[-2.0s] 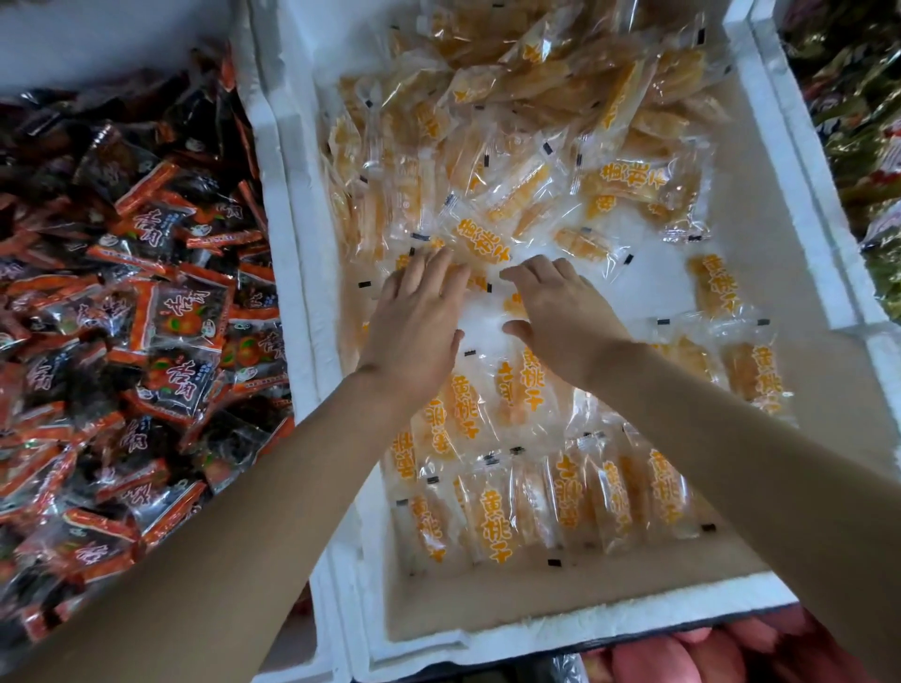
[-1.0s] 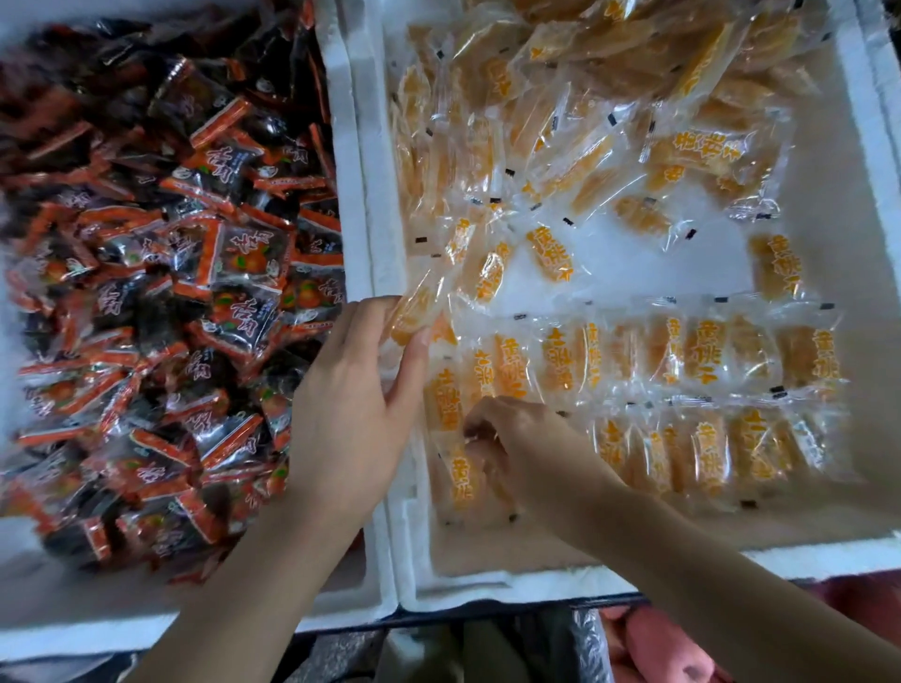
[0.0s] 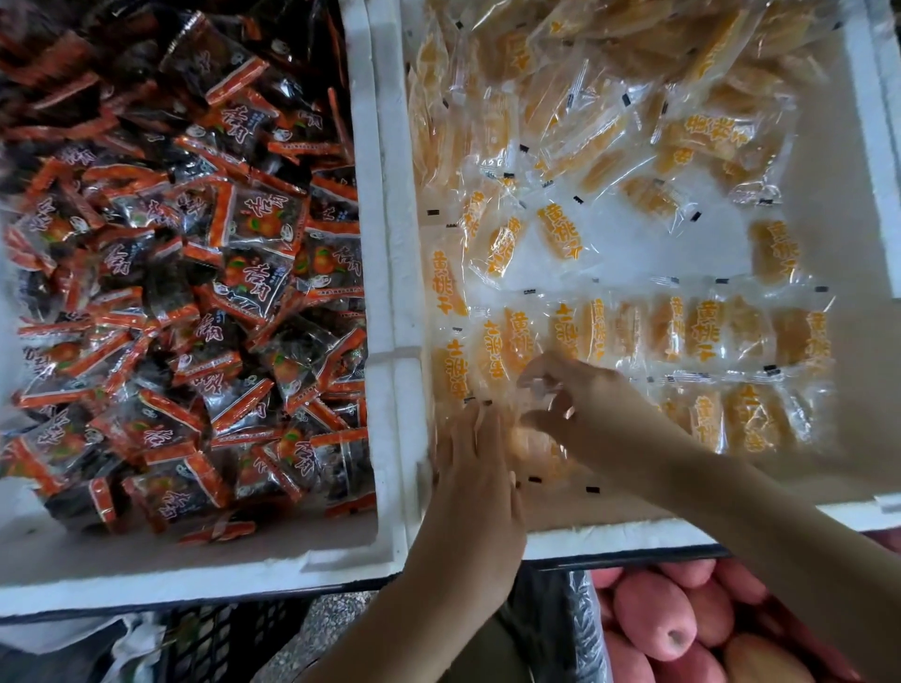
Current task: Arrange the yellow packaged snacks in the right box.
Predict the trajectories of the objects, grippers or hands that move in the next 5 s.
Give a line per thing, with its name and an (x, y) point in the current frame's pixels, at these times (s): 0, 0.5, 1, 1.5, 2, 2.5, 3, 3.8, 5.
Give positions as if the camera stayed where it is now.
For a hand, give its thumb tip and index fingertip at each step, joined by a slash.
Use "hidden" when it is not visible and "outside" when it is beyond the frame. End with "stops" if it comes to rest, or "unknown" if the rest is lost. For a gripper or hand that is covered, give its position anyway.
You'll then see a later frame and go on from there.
yellow snack packet: (459, 394) (464, 425) (468, 451) stops
yellow snack packet: (560, 231) (560, 231) (559, 223) (570, 272) (534, 325) (522, 340) (530, 340) stops
yellow snack packet: (445, 283) (445, 283) (466, 279) (489, 275) hidden hidden hidden hidden hidden
yellow snack packet: (501, 246) (501, 246) (501, 246) (501, 246) (501, 246) (501, 246) (501, 246) (535, 212) hidden
yellow snack packet: hidden hidden hidden hidden (600, 241) (600, 241) (592, 229) (571, 317) (604, 330)
left hand: (511, 489)/(506, 412) (509, 427)/(508, 360) (464, 272)/(482, 184) (468, 255)/(498, 249) (456, 403)/(477, 344) (507, 354)/(481, 313) (548, 257)/(507, 199) (565, 226)/(536, 183) (574, 393)/(563, 302)
right hand: (511, 416)/(512, 383) (556, 343)/(547, 291) (543, 240)/(569, 194) (559, 269)/(572, 244) (527, 301)/(539, 270) (526, 304)/(528, 256) (581, 241)/(593, 194) (560, 313)/(581, 273) (608, 333)/(609, 262)

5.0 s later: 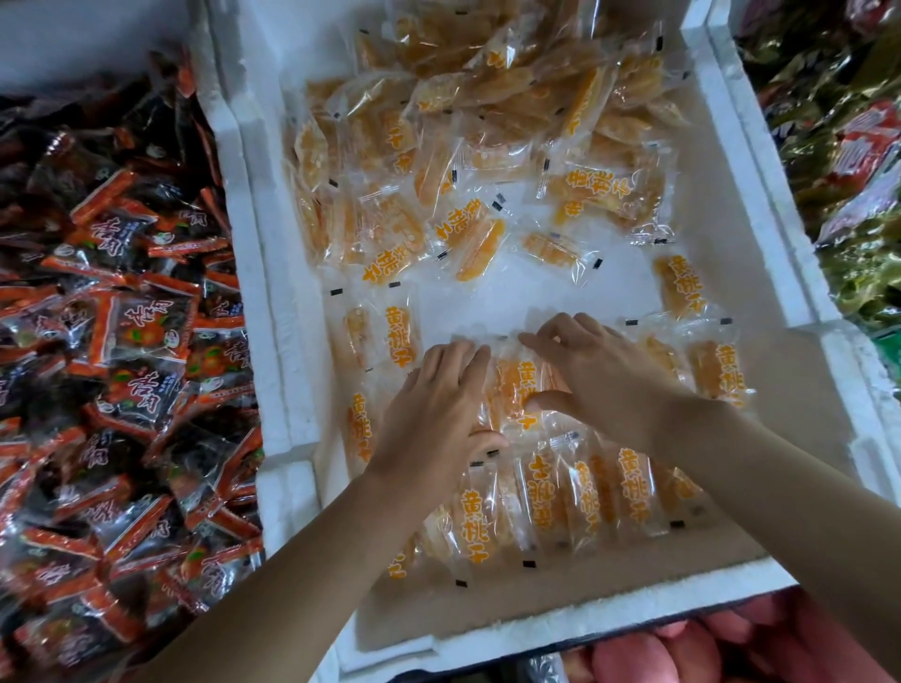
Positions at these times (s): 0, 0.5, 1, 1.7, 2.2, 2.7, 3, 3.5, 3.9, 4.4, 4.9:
yellow snack packet: (550, 249) (550, 249) (553, 244) (688, 318) hidden hidden hidden hidden hidden hidden hidden
yellow snack packet: (480, 249) (480, 249) (499, 230) (630, 349) (636, 368) (636, 368) (636, 368) (636, 368) (636, 368) hidden hidden
yellow snack packet: hidden hidden hidden (610, 255) (610, 255) (610, 255) (610, 255) (610, 255) (610, 255) (587, 233) (598, 427)
yellow snack packet: hidden hidden hidden hidden hidden hidden hidden (522, 215) (522, 215) (520, 209) (496, 385)
yellow snack packet: hidden hidden hidden (631, 205) (631, 205) (621, 194) (672, 271) (683, 361) hidden hidden hidden
left hand: (499, 458)/(476, 364) (468, 281)/(457, 229) (495, 242)/(480, 204) (639, 357)/(626, 310) (607, 299)/(609, 266) (580, 271)/(558, 236) (610, 287)/(589, 266) (608, 366)/(585, 299) (541, 268)/(527, 214) (521, 219)/(502, 213) (519, 415)/(517, 389)
right hand: (520, 395)/(515, 318) (534, 265)/(534, 203) (556, 250)/(541, 222) (706, 331)/(698, 272) (688, 309)/(681, 265) (654, 209)/(638, 172) (691, 293)/(672, 258) (677, 404)/(669, 363) (614, 263)/(604, 233) (576, 240)/(588, 210) (581, 413)/(581, 411)

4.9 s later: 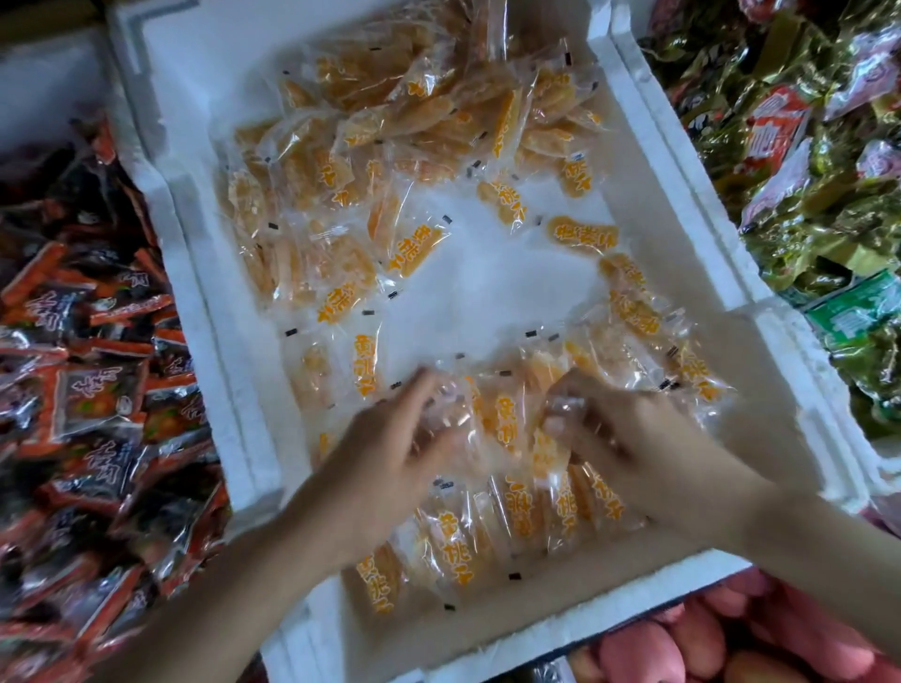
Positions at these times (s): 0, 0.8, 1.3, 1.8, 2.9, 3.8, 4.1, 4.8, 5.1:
yellow snack packet: (549, 439) (505, 425) (503, 428) (503, 428) hidden hidden hidden hidden hidden
yellow snack packet: (414, 248) (414, 248) (414, 248) (414, 248) (414, 248) (431, 283) (352, 414) (374, 574) (378, 574)
yellow snack packet: (339, 300) (339, 300) (339, 300) (339, 300) (339, 300) (342, 311) (248, 372) (254, 463) (272, 472)
yellow snack packet: (366, 363) (366, 363) (371, 344) (374, 403) (398, 457) (398, 457) hidden hidden hidden
left hand: (476, 436)/(471, 411) (422, 385)/(413, 348) (381, 345)/(348, 301) (384, 377)/(340, 352) (387, 371)/(367, 327) (352, 320)/(337, 303) (273, 378)/(237, 362) (283, 471)/(244, 453) (308, 479)/(264, 461)
right hand: (533, 427)/(535, 424) (491, 371)/(482, 348) (341, 277)/(366, 235) (406, 367)/(422, 324) (447, 359)/(436, 325) (411, 298)/(413, 263) (318, 413)/(340, 367) (344, 526)/(342, 521) (351, 526)/(348, 503)

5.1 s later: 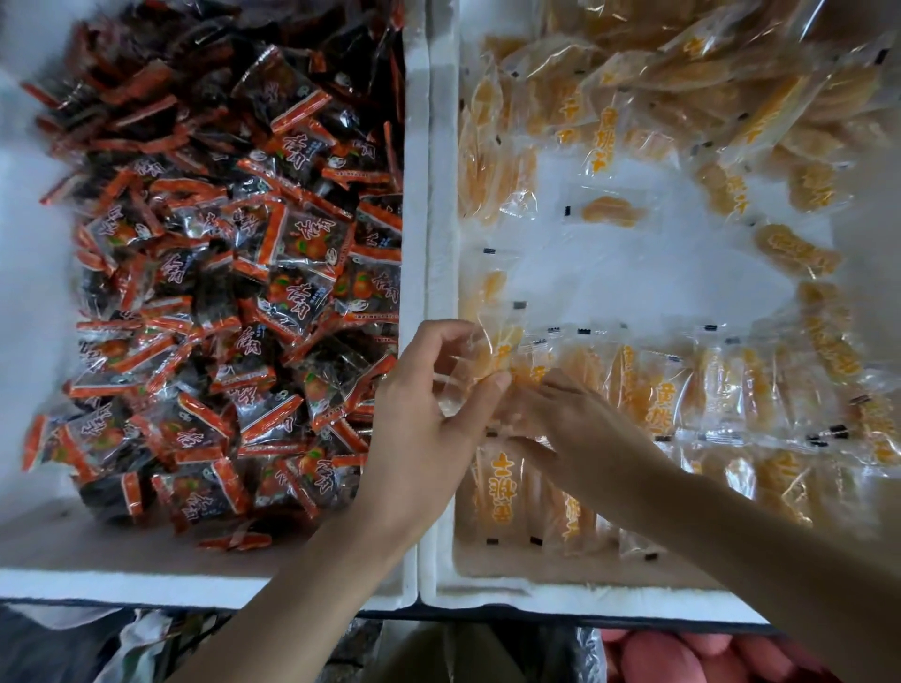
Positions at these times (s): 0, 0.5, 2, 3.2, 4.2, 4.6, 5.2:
yellow snack packet: (797, 251) (797, 251) (797, 251) (797, 251) (792, 217) outside outside
yellow snack packet: (724, 187) (724, 187) (724, 187) (724, 187) (697, 224) (827, 307) (887, 422)
yellow snack packet: (496, 352) (593, 308) hidden hidden hidden hidden hidden
yellow snack packet: (491, 287) hidden (734, 412) hidden hidden hidden hidden
left hand: (511, 373)/(497, 340) (555, 299)/(535, 254) (710, 390)/(730, 364) (731, 522)/(720, 472) (692, 233)/(704, 194) (885, 318)/(851, 269) outside/(900, 417)
right hand: (496, 434)/(494, 414) (598, 266)/(612, 257) (723, 445)/(711, 404) (767, 464)/(760, 446) (789, 221)/(814, 189) outside outside

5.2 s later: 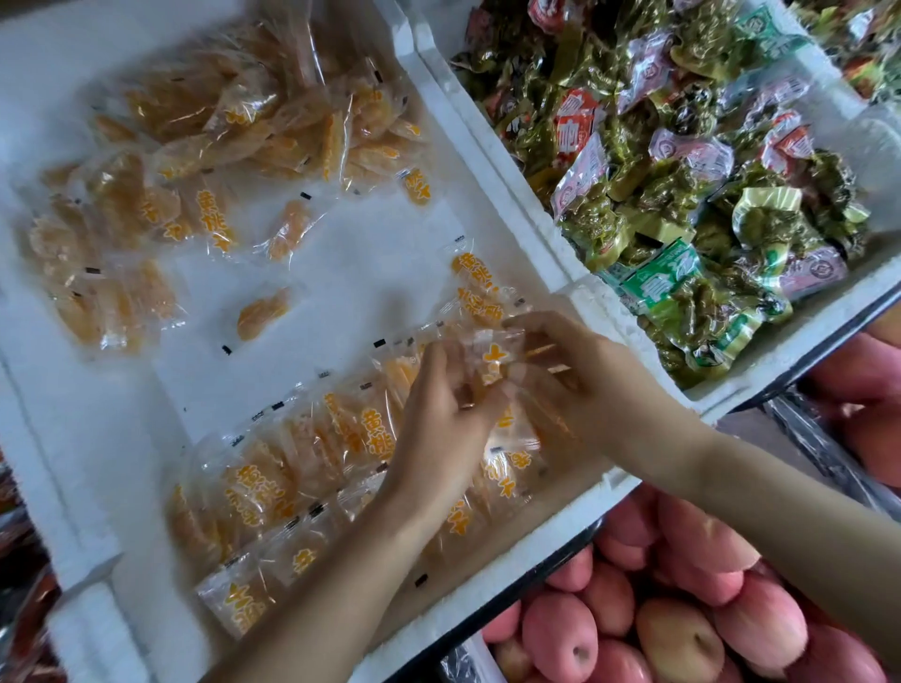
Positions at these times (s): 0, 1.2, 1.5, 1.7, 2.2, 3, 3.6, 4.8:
yellow snack packet: hidden (446, 210) (491, 305) (520, 327) (501, 394) (515, 441) hidden hidden
left hand: (515, 376)/(491, 363) (423, 167)/(414, 175) (462, 255)/(465, 265) (487, 304)/(495, 305) (483, 440)/(460, 385) (478, 498)/(467, 432) (238, 328)/(222, 290) (173, 302)/(154, 263)
right hand: (511, 362)/(497, 332) (547, 403)/(493, 380) (529, 358)/(527, 305) (523, 373)/(540, 301) (497, 396)/(513, 370) (495, 403)/(472, 406) (314, 322)/(269, 286) (283, 292)/(284, 283)

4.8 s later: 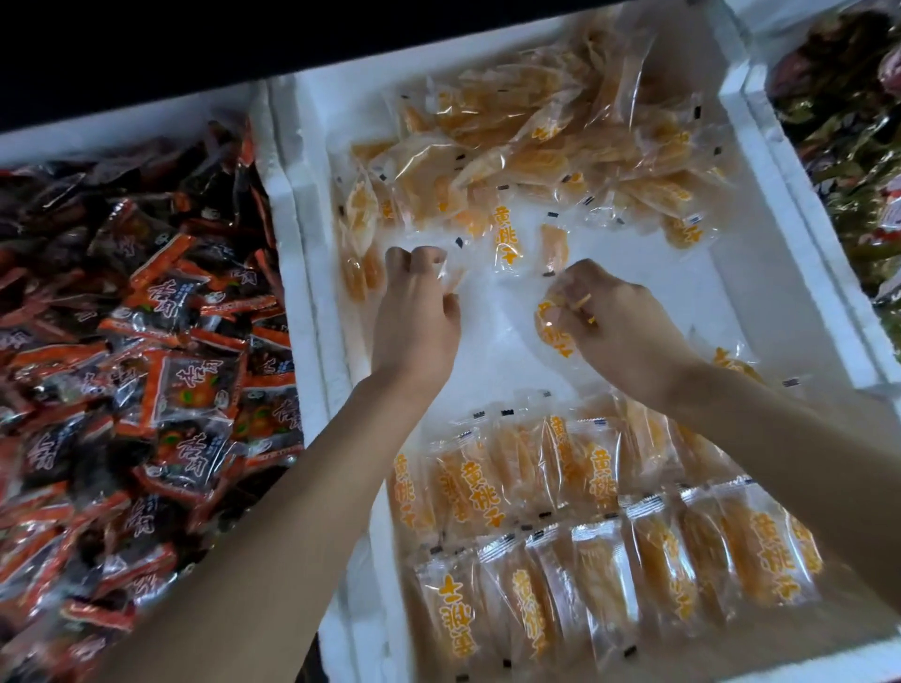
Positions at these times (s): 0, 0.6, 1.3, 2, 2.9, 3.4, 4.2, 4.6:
yellow snack packet: (555, 327) (595, 333) stops
yellow snack packet: (448, 279) (319, 321) (340, 354) (449, 331) (468, 344) (467, 363) (469, 380) hidden
yellow snack packet: hidden hidden (504, 260) (504, 260) (523, 297) (512, 335) (504, 349) hidden
left hand: (441, 287)/(434, 247) (345, 322)/(319, 311) (362, 360)/(345, 342) (477, 332)/(456, 342) (482, 331)/(450, 293) (489, 378)/(475, 299) (470, 425)/(465, 345) (525, 371)/(527, 331)
right hand: (547, 305)/(550, 296) (402, 359)/(392, 337) (422, 365)/(451, 313) (490, 288)/(503, 217) (527, 287)/(521, 260) (501, 311)/(476, 291) (502, 340)/(475, 305) (596, 289)/(593, 234)

